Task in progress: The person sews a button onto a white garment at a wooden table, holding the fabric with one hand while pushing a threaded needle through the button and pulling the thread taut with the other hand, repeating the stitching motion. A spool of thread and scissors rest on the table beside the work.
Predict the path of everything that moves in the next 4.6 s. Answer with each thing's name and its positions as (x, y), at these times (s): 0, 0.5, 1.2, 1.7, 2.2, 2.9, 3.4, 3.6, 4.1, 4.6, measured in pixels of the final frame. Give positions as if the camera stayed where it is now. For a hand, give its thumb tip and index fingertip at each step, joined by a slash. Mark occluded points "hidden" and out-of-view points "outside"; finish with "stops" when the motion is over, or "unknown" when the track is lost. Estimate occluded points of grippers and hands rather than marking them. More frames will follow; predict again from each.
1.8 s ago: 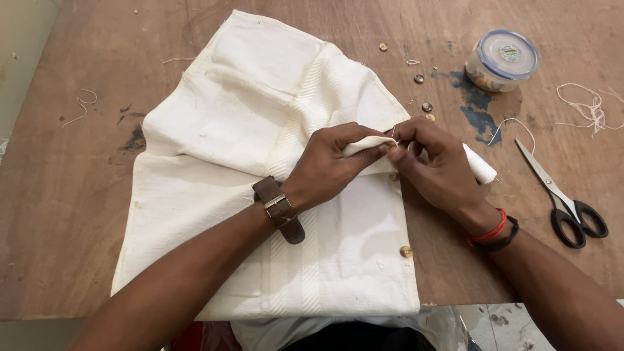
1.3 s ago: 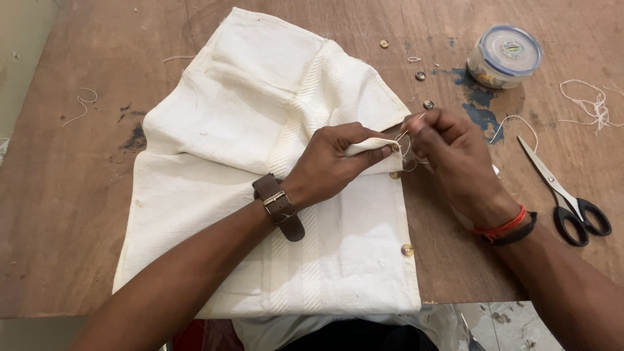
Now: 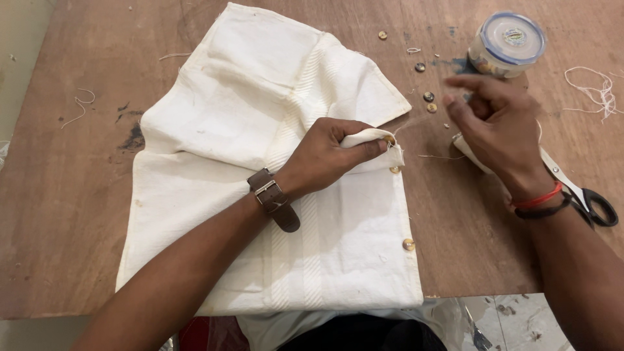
needle with white thread: (444, 101) (397, 141) (474, 90) (399, 140) (398, 141) (398, 141) (398, 141) (397, 142) (394, 142) (385, 142)
right hand: (448, 101)/(450, 85) (398, 145)/(389, 137) (474, 94)/(480, 88) (416, 141)/(406, 138) (402, 146)/(385, 133) (402, 148)/(385, 134) (401, 149)/(385, 135) (399, 148)/(382, 133) (403, 139)/(396, 117) (389, 150)/(388, 139)

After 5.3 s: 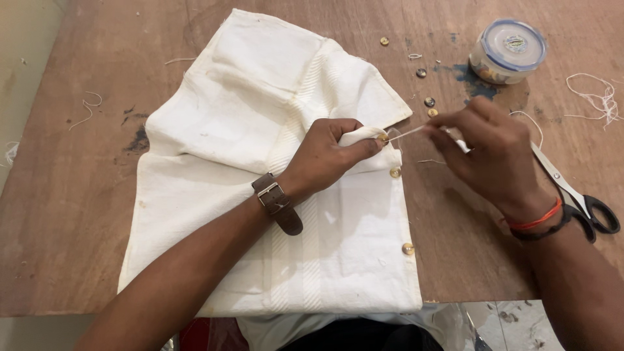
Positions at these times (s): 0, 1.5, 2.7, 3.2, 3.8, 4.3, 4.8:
needle with white thread: (420, 129) (396, 144) (397, 136) (392, 139) (383, 141) (380, 140) (395, 144)
right hand: (427, 130)/(436, 119) (396, 150)/(406, 144) (417, 139)/(409, 119) (405, 143)/(400, 130) (395, 151)/(386, 136) (386, 153)/(380, 140) (380, 155)/(399, 125)

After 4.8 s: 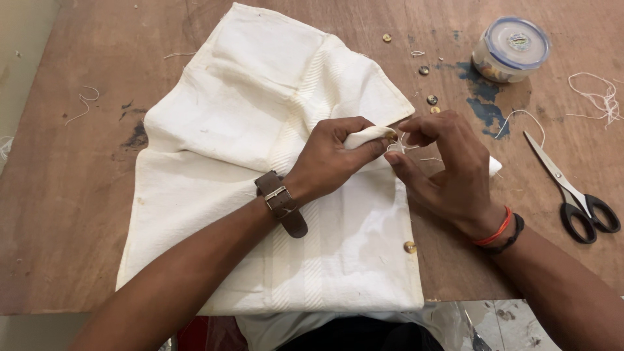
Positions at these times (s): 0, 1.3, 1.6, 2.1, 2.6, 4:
needle with white thread: (400, 143) (398, 133) (424, 116) (418, 139) (436, 107) (455, 103)
right hand: (384, 154)/(405, 124) (406, 132)/(396, 132) (442, 103)/(434, 108) (422, 129)/(414, 115) (444, 111)/(448, 108) (454, 108)/(462, 109)

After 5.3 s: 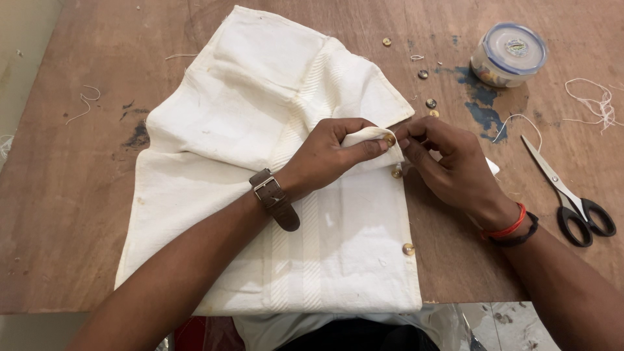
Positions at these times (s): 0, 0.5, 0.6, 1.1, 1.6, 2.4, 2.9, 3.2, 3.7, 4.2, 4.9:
needle with white thread: (400, 141) (400, 142) (400, 142) (399, 143) (400, 148) (398, 142) (397, 140) (398, 142) (390, 144) (401, 140) (435, 138)
right hand: (404, 147)/(398, 141) (403, 147)/(394, 140) (402, 148)/(395, 140) (404, 148)/(394, 138) (407, 148)/(397, 138) (404, 145)/(393, 133) (401, 147)/(391, 131) (405, 147)/(404, 122) (395, 153)/(400, 147) (405, 150)/(411, 134) (447, 112)/(448, 100)

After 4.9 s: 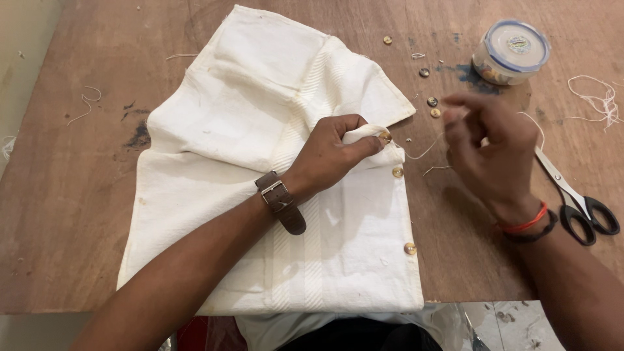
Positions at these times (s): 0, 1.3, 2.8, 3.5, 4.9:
needle with white thread: (437, 138) (492, 85) (404, 139) (396, 134) (392, 141)
right hand: (448, 112)/(450, 101) (506, 79)/(511, 85) (421, 135)/(423, 121) (410, 140)/(408, 128) (405, 145)/(397, 130)

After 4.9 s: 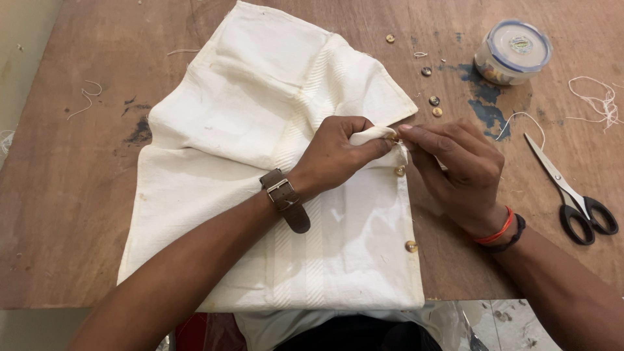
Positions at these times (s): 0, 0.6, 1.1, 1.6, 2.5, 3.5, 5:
needle with white thread: (398, 139) (390, 138) (393, 139) (396, 141) (401, 129) (422, 138) (507, 91)
right hand: (411, 144)/(404, 128) (402, 150)/(396, 134) (396, 152)/(387, 134) (397, 146)/(408, 135) (410, 131)/(401, 134) (446, 116)/(434, 120) (516, 81)/(518, 83)

